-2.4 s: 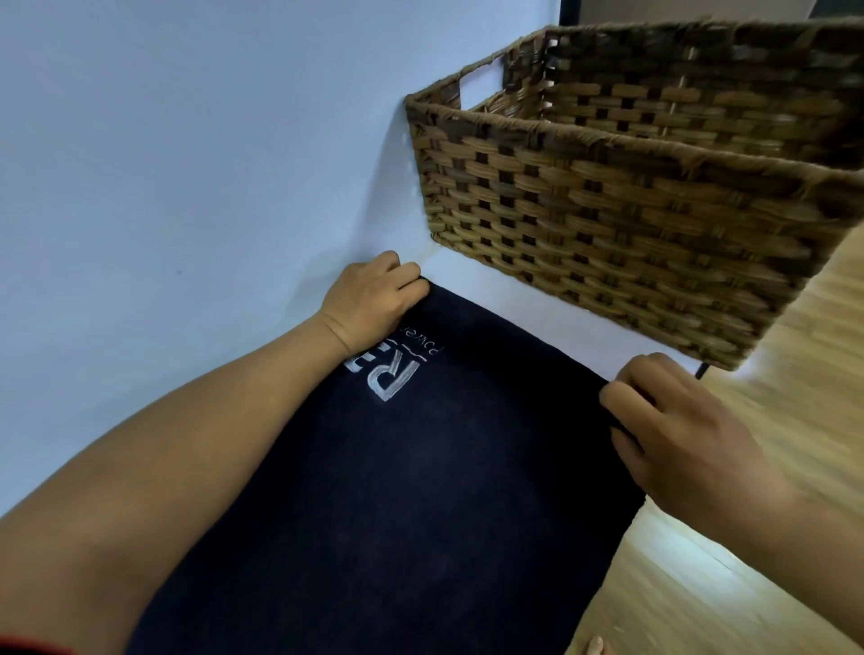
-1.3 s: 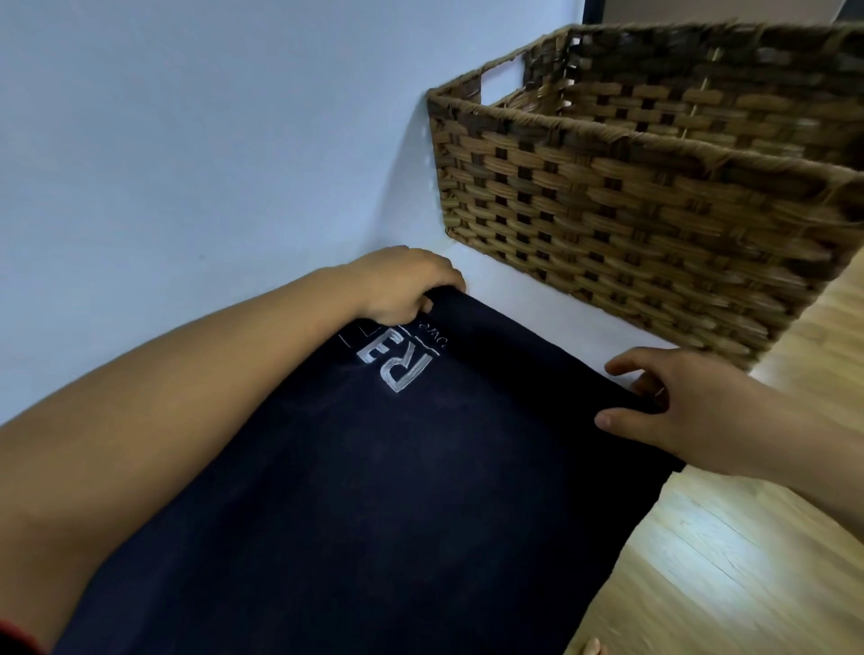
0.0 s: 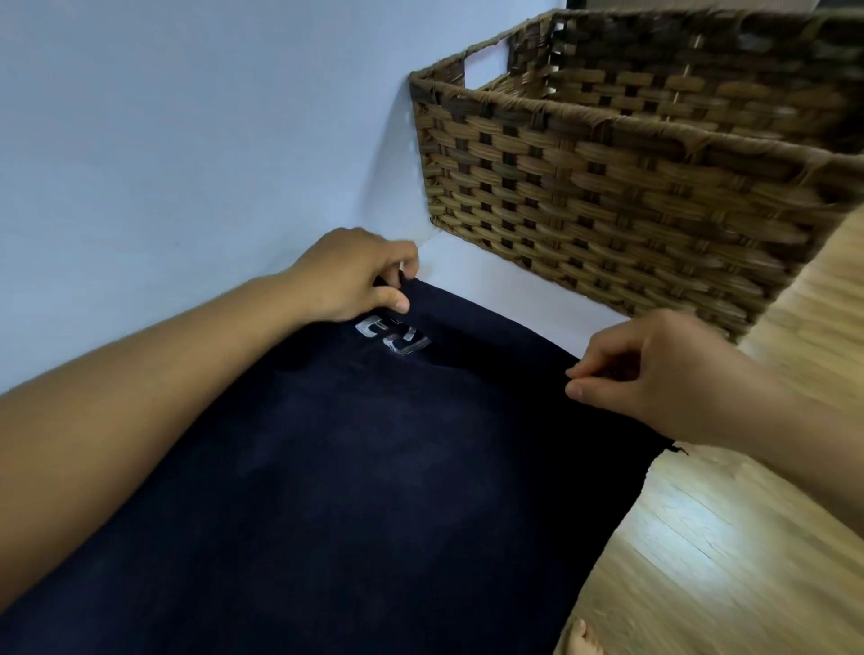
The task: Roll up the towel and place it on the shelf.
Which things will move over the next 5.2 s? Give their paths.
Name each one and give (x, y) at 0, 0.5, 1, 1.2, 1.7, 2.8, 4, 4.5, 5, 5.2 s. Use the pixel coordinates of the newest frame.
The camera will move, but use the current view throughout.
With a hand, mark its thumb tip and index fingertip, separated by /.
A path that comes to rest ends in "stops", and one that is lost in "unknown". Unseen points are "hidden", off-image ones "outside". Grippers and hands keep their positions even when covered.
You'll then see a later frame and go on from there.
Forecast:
dark navy towel: (378, 473) (390, 455) (406, 459) (395, 464) (385, 473) (373, 496) (434, 429) (410, 451) (396, 474) (406, 467)
left hand: (407, 307)/(417, 275) (416, 310)/(462, 296) (414, 291)/(452, 273) (394, 309)/(435, 284) (422, 319)/(444, 265) (398, 347)/(426, 296) (501, 301)/(495, 268) (462, 330)/(476, 271) (402, 377)/(421, 319) (414, 332)/(431, 298)
right hand: (561, 388)/(571, 383) (548, 393)/(547, 341) (577, 393)/(567, 325) (592, 399)/(562, 331) (534, 399)/(524, 362) (482, 454)/(528, 368) (552, 358)/(576, 315) (500, 394)/(540, 328) (470, 446)/(489, 348) (494, 399)/(519, 304)

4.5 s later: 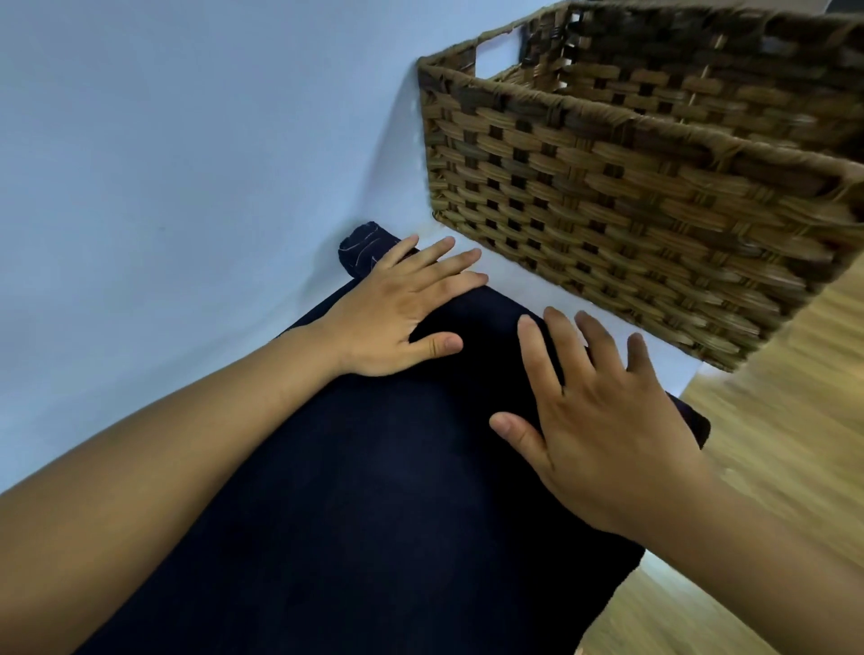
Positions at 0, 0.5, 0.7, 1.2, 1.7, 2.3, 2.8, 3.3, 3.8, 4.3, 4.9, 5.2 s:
dark navy towel: (405, 459) (391, 486) (402, 478) (442, 430) (415, 458) (380, 499) (442, 442) (410, 451) (393, 482) (428, 445) (432, 419) (413, 411)
left hand: (464, 334)/(481, 272) (400, 382)/(422, 321) (414, 336)/(433, 299) (500, 273)/(458, 300) (457, 295)/(487, 277) (391, 373)/(413, 317) (469, 269)/(485, 283) (433, 304)/(467, 279) (360, 377)/(387, 332) (433, 293)/(458, 290) (402, 337)/(420, 288) (359, 395)/(369, 331)
right hand: (502, 404)/(546, 335) (472, 461)/(494, 356) (498, 412)/(527, 311) (514, 388)/(537, 328) (510, 406)/(551, 336) (459, 443)/(494, 331) (501, 381)/(527, 315) (471, 436)/(522, 341) (412, 463)/(449, 325) (466, 422)/(490, 319) (454, 439)/(483, 346) (435, 548)/(447, 425)

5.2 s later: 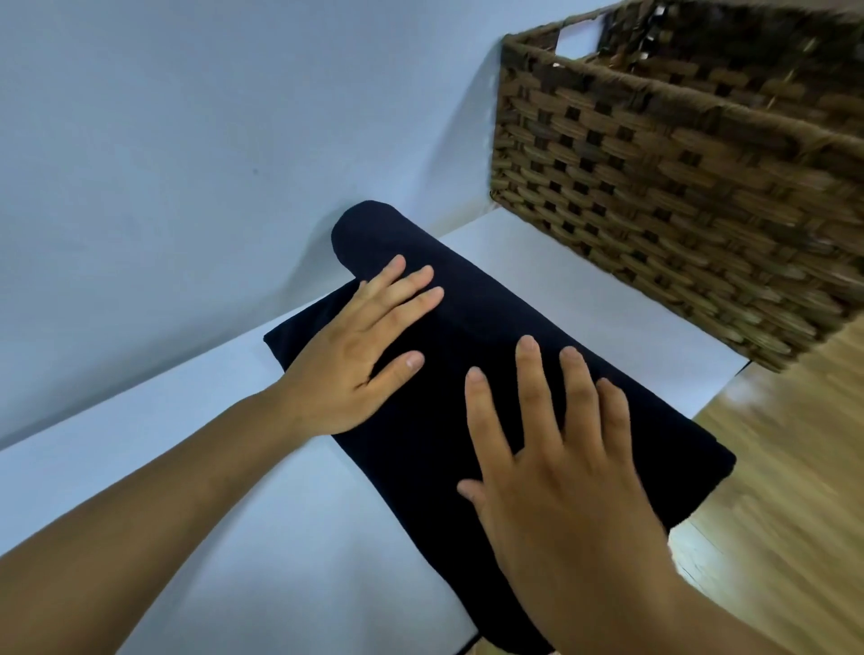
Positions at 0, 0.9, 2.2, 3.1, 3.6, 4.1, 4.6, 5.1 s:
dark navy towel: (466, 365) (522, 352) (547, 320) (553, 318) (551, 311) (532, 312) (576, 305) (594, 260)
left hand: (416, 345)/(430, 287) (525, 220)/(491, 255) (475, 306)/(403, 220) (453, 310)/(406, 248) (450, 325)/(440, 269) (439, 309)/(432, 289) (494, 302)/(551, 230) (527, 276)/(560, 201)
right hand: (475, 490)/(498, 380) (544, 350)/(572, 252) (594, 360)/(607, 264) (644, 358)/(620, 263) (627, 353)/(645, 245) (628, 393)/(625, 291) (643, 385)/(638, 305) (681, 328)/(644, 286)

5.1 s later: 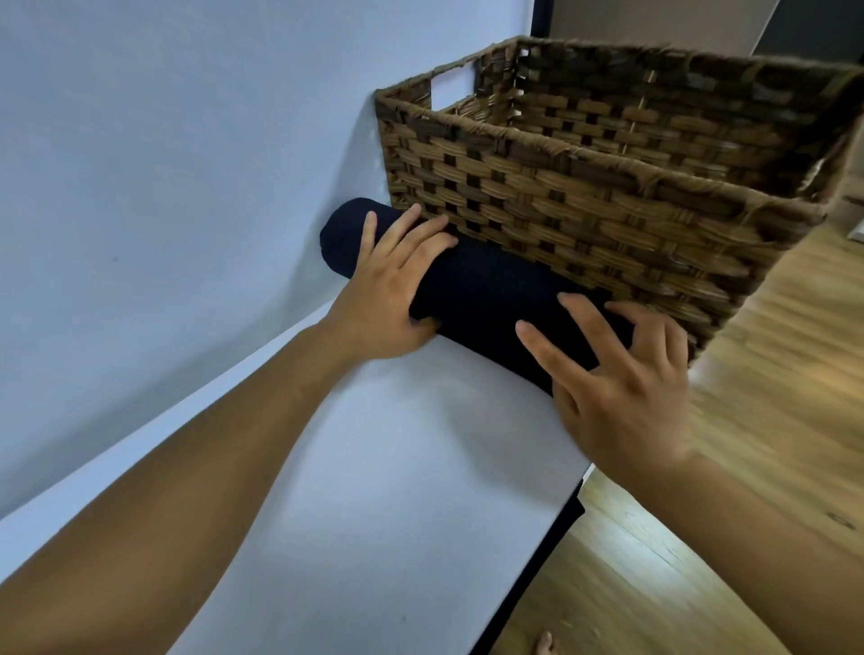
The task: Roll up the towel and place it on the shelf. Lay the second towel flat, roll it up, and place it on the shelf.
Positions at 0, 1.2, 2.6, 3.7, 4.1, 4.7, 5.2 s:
dark navy towel: (493, 297) (497, 280) (491, 290) (541, 302) (618, 374) (618, 374) hidden
left hand: (436, 319)/(453, 243) (464, 219)/(408, 188) (488, 221)/(422, 189) (561, 273)/(527, 239) (782, 556)/(719, 488) outside outside
right hand: (580, 354)/(539, 319) (531, 325)/(518, 275) (506, 337)/(504, 253) (654, 461)/(644, 369) (677, 590)/(645, 536) outside/(571, 633) (502, 613)/(498, 610)

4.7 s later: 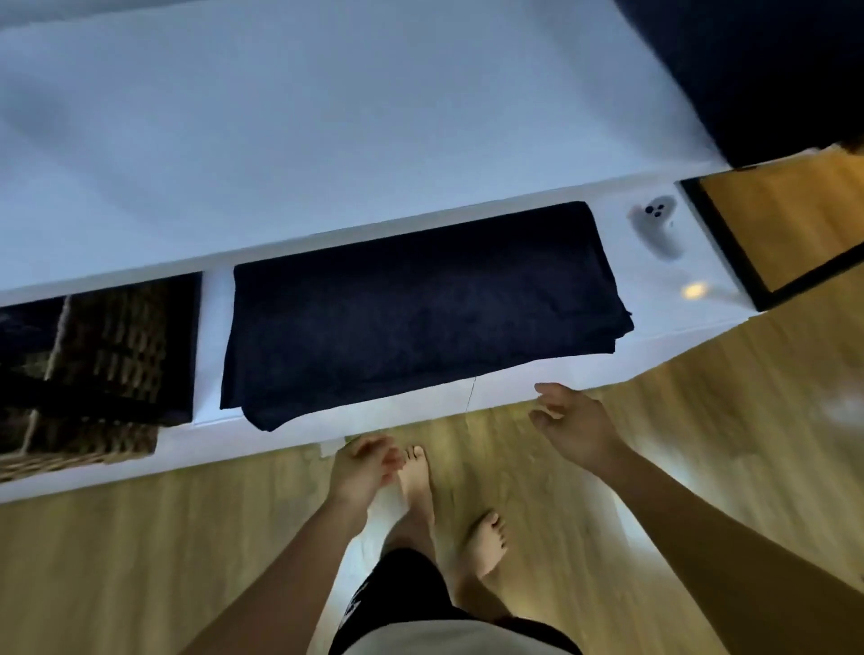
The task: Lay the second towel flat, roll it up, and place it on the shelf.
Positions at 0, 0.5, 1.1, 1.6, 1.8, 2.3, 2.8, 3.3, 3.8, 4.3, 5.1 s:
dark navy towel with white logo: (425, 311) (425, 311) (399, 292) (395, 297) (388, 289) (392, 301) (388, 295) (390, 298) (382, 295) (380, 293) (342, 272)
left hand: (388, 446)/(396, 451) (364, 391)/(369, 386) (312, 366)/(310, 371) (265, 371)/(262, 375) (229, 354)/(232, 356) (281, 383)/(280, 385) (260, 358)/(263, 360) (246, 379)/(251, 378) (232, 377)/(225, 376) (240, 386)/(228, 383) (169, 323)/(168, 332)
right hand: (531, 416)/(534, 389) (491, 356)/(489, 356) (510, 338)/(508, 342) (550, 325)/(545, 329) (564, 295)/(566, 297) (550, 336)/(550, 344) (515, 342)/(515, 359) (552, 314)/(552, 319) (599, 329)/(603, 331) (598, 329)/(595, 326) (626, 250)/(617, 260)

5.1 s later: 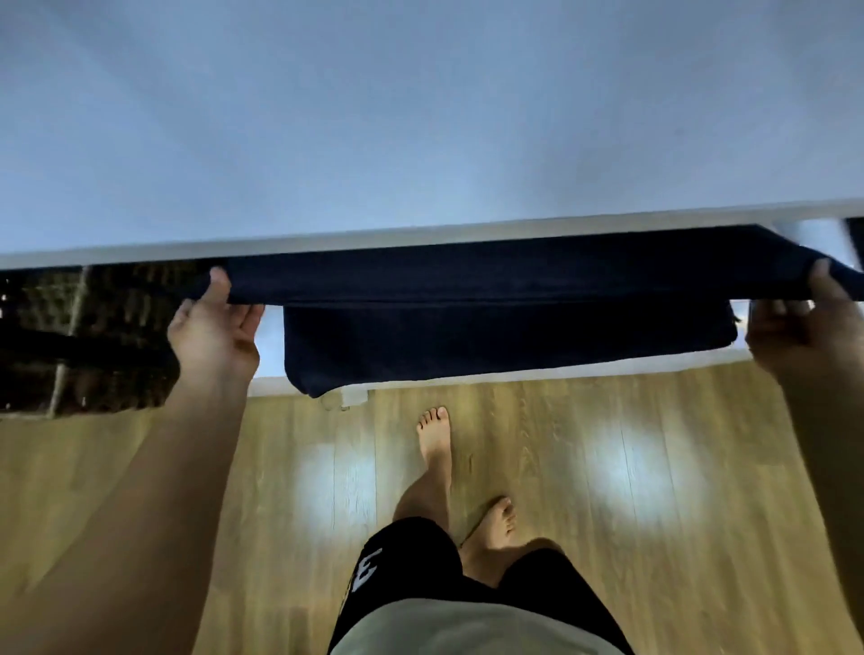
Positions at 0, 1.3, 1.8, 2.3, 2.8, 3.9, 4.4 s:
dark navy towel with white logo: (513, 270) (502, 60) (429, 129) (390, 66) (387, 32) (336, 28) outside

